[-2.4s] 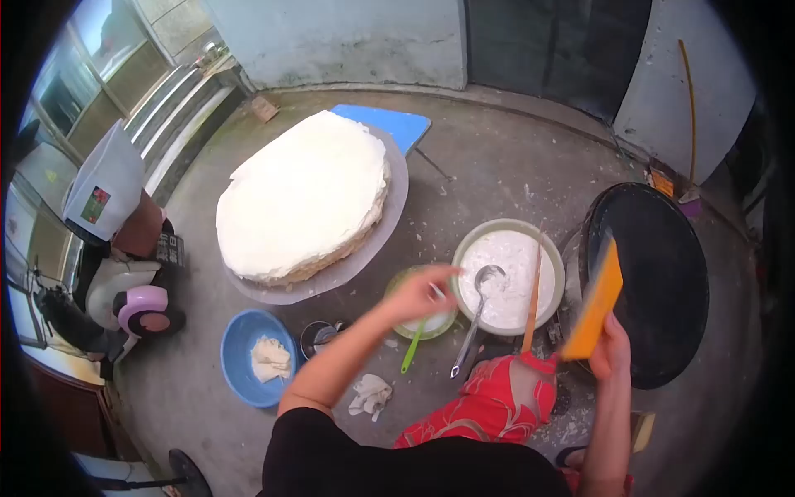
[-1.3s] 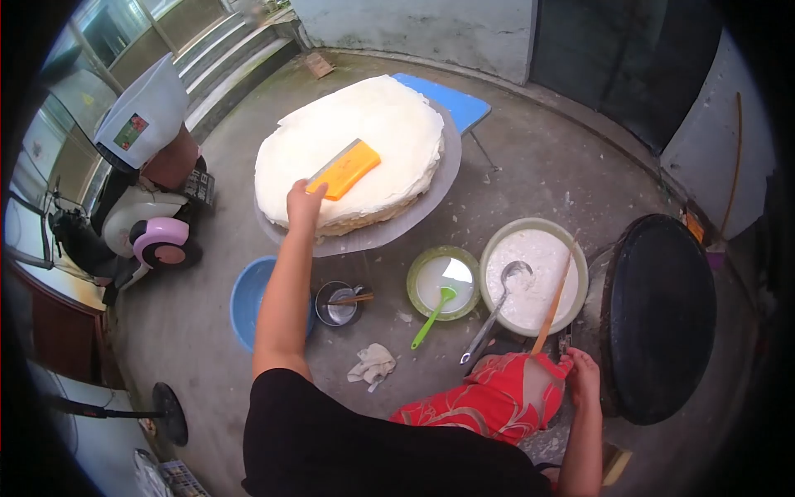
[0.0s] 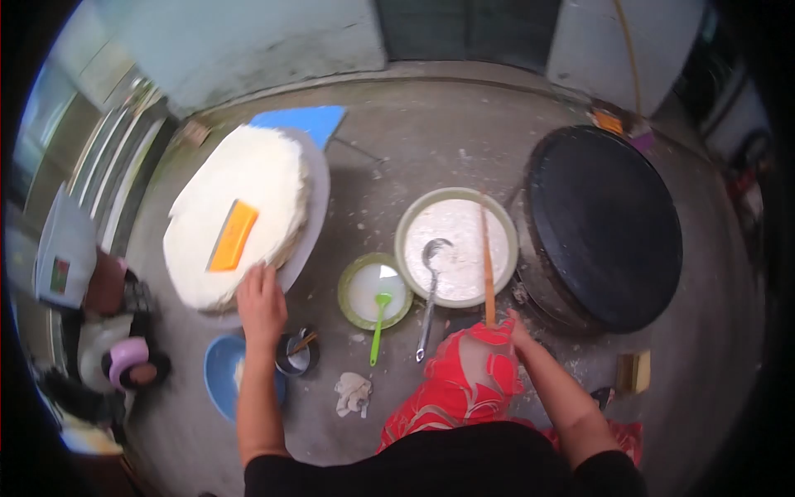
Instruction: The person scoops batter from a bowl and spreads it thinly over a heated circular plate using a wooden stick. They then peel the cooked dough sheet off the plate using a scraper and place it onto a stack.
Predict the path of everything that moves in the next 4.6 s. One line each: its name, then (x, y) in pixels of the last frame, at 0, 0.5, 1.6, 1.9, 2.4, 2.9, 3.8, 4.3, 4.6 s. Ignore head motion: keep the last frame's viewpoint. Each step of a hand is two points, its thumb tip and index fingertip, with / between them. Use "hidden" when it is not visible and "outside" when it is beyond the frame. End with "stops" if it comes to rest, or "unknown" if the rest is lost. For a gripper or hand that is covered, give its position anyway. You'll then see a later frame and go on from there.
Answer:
flat wooden stick: (487, 267) (527, 226) (421, 293) (417, 300) (420, 294) (423, 300) (443, 280) (523, 286) (557, 294)
green plastic spoon: (378, 328) (378, 328) (381, 312) (367, 304) (366, 304) (368, 306) (360, 322) (374, 339) (374, 339)
left hand: (275, 289)/(271, 269) (370, 347)/(373, 335) (379, 339)/(378, 343) (370, 328)/(372, 331) (370, 328)/(374, 332) (378, 329)/(380, 331) (377, 339)/(368, 336) (430, 300)/(444, 309) (432, 292)/(437, 302)
right hand: (493, 326)/(506, 310) (548, 287)/(548, 271) (450, 299)/(447, 297) (446, 307)/(443, 299) (461, 301)/(441, 293) (462, 305)/(458, 300) (500, 301)/(490, 292) (576, 353)/(570, 339) (596, 364)/(592, 349)

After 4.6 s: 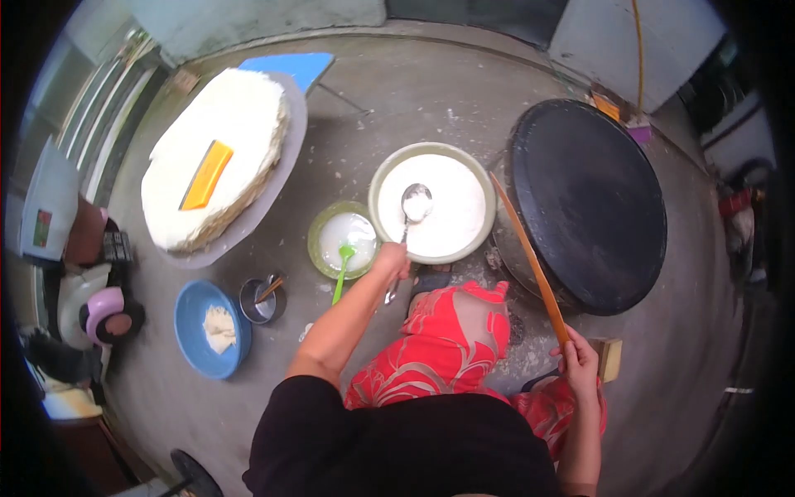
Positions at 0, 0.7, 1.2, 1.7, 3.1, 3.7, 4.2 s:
flat wooden stick: (533, 261) (533, 268) (538, 269) (538, 265) (551, 252) (602, 246) (590, 198)
metal ladle: (405, 234) (395, 216) (417, 226) (429, 203) (425, 188) (523, 143) (531, 163)
left hand: (404, 245)/(408, 256) (391, 249)/(386, 252) (398, 251)/(393, 254) (419, 229)/(426, 239) (407, 229)/(418, 241) (526, 168)/(533, 173) (540, 189)/(542, 194)
right hand: (568, 342)/(565, 325) (564, 351)/(565, 332) (568, 351)/(569, 332) (567, 352)/(568, 333) (573, 349)/(573, 334) (613, 333)/(619, 316) (606, 264)/(611, 242)

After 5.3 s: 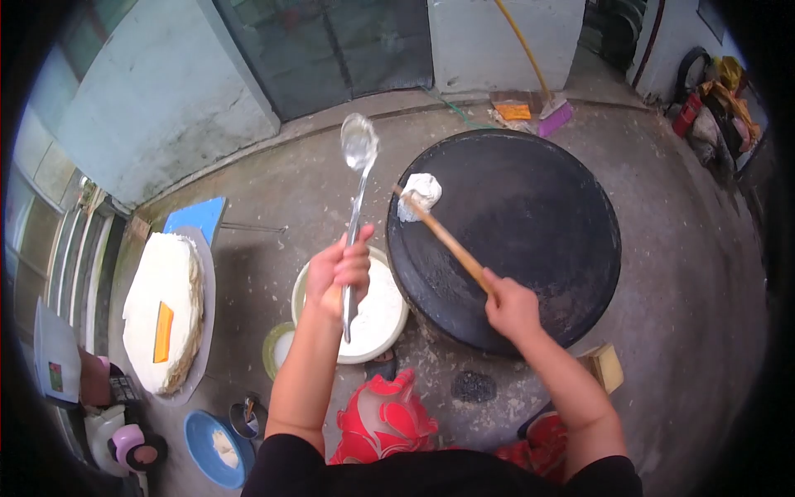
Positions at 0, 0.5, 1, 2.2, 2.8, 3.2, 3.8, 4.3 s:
flat wooden stick: (450, 244) (478, 214) (447, 229) (517, 181) (524, 182) (550, 195) (523, 204) (581, 207)
metal ladle: (356, 211) (334, 320) (337, 332) (338, 330) (338, 329) (336, 331) stops
left hand: (347, 236)/(371, 227) (329, 339)/(342, 333) (335, 345)/(343, 339) (337, 346)/(343, 340) (338, 345)/(345, 340) (333, 347)/(341, 342) (333, 345)/(340, 338) (326, 348)/(334, 342)
right hand: (495, 296)/(489, 270) (509, 264)/(507, 239) (488, 283)/(484, 261) (529, 227)/(534, 206) (531, 227)/(538, 202) (553, 248)/(565, 223) (530, 265)/(540, 235) (576, 253)/(588, 234)

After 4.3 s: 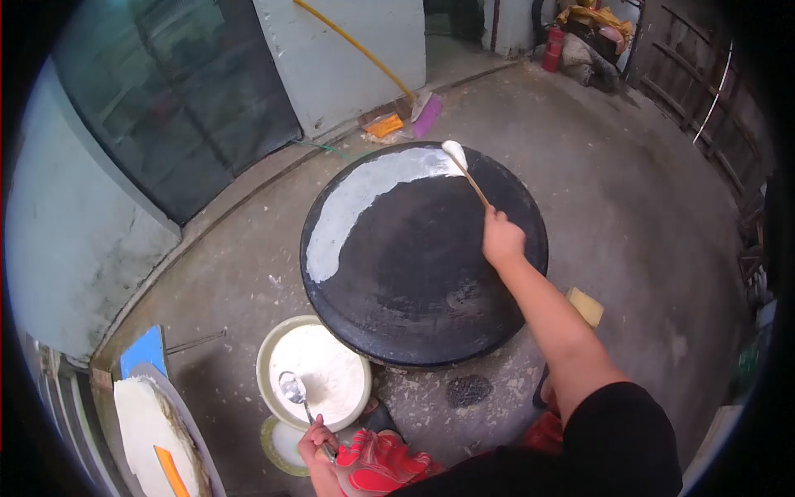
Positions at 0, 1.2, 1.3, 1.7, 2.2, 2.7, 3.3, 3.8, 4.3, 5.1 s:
flat wooden stick: (477, 190) (469, 209) (487, 208) (493, 209) (443, 228) (432, 258) (405, 281) (408, 305) (418, 377) (333, 354)
metal ladle: (307, 410) (299, 426) (297, 429) (295, 432) (295, 429) (298, 432) (297, 436) (297, 441) (292, 447) (280, 450)
left hand: (312, 427)/(316, 418) (310, 443)/(317, 432) (307, 445)/(314, 434) (299, 449)/(311, 438) (300, 447)/(314, 436) (305, 449)/(317, 437) (300, 451)/(315, 441) (301, 455)/(315, 445) (295, 460)/(310, 451) (287, 465)/(300, 457)
right hand: (492, 234)/(495, 210) (497, 230)/(490, 224) (515, 236)/(509, 230) (511, 239)/(508, 230) (472, 253)/(466, 245) (478, 276)/(469, 267) (441, 299)/(433, 288) (463, 320)/(455, 308) (459, 417)/(453, 390) (350, 391)/(350, 357)

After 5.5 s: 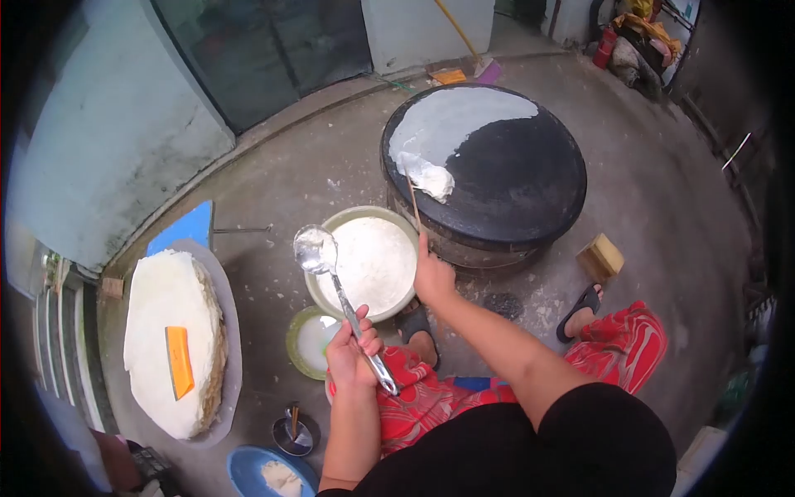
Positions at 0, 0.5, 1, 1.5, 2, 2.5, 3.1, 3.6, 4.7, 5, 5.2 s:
flat wooden stick: (417, 219) (462, 229) (477, 247) (498, 240) (544, 232) (560, 223) (578, 227) (598, 190) (581, 155) (559, 124) (577, 147)
metal ladle: (344, 302) (349, 302) (353, 301) (363, 298) (371, 295) (387, 287) (400, 271) (417, 257) (428, 238) stops
left hand: (344, 319)/(363, 308) (349, 318)/(369, 308) (352, 315)/(371, 305) (358, 312)/(377, 301) (367, 308)/(387, 299) (384, 300)/(402, 291) (395, 286)/(414, 277) (415, 274)/(429, 264) (424, 255)/(439, 248) stops
right hand: (425, 265)/(432, 231) (461, 279)/(474, 243) (476, 300)/(485, 262) (508, 290)/(510, 255) (555, 277)/(554, 252) (565, 262)/(566, 241) (597, 259)/(592, 239) (620, 218)/(613, 203) (604, 169)/(594, 155) (575, 141)/(568, 130) (587, 158)/(581, 151)

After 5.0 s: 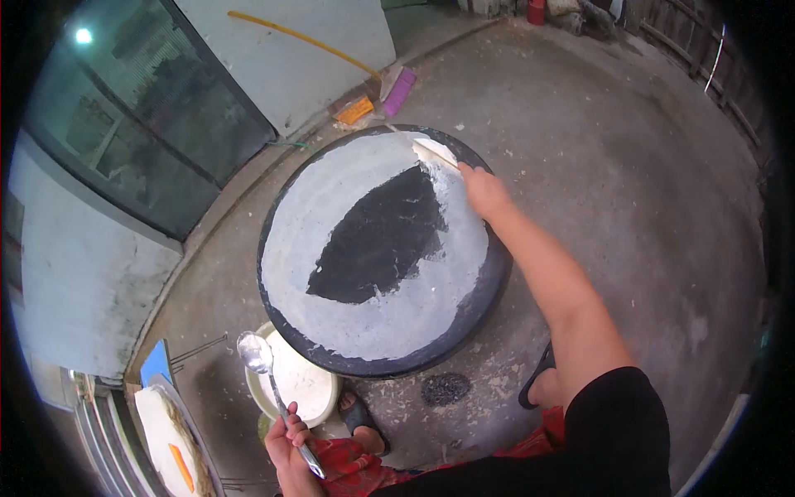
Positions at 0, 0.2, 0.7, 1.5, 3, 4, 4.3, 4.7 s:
flat wooden stick: (452, 165) (480, 198) (440, 208) (384, 251) (339, 343) (419, 284) (447, 263) (472, 250)
metal ladle: (278, 398) (276, 401) (273, 414) (265, 425) (263, 434) stops
left hand: (277, 415)/(291, 406) (276, 419)/(290, 409) (272, 429)/(286, 421) (267, 439)/(279, 432) (264, 445)/(276, 437) unknown
right hand: (480, 183)/(469, 168) (498, 212)/(490, 200) (459, 225)/(454, 218) (418, 266)/(414, 256) (381, 363)/(366, 349) (446, 328)/(442, 308) (476, 309)/(474, 288) (494, 270)/(489, 264)

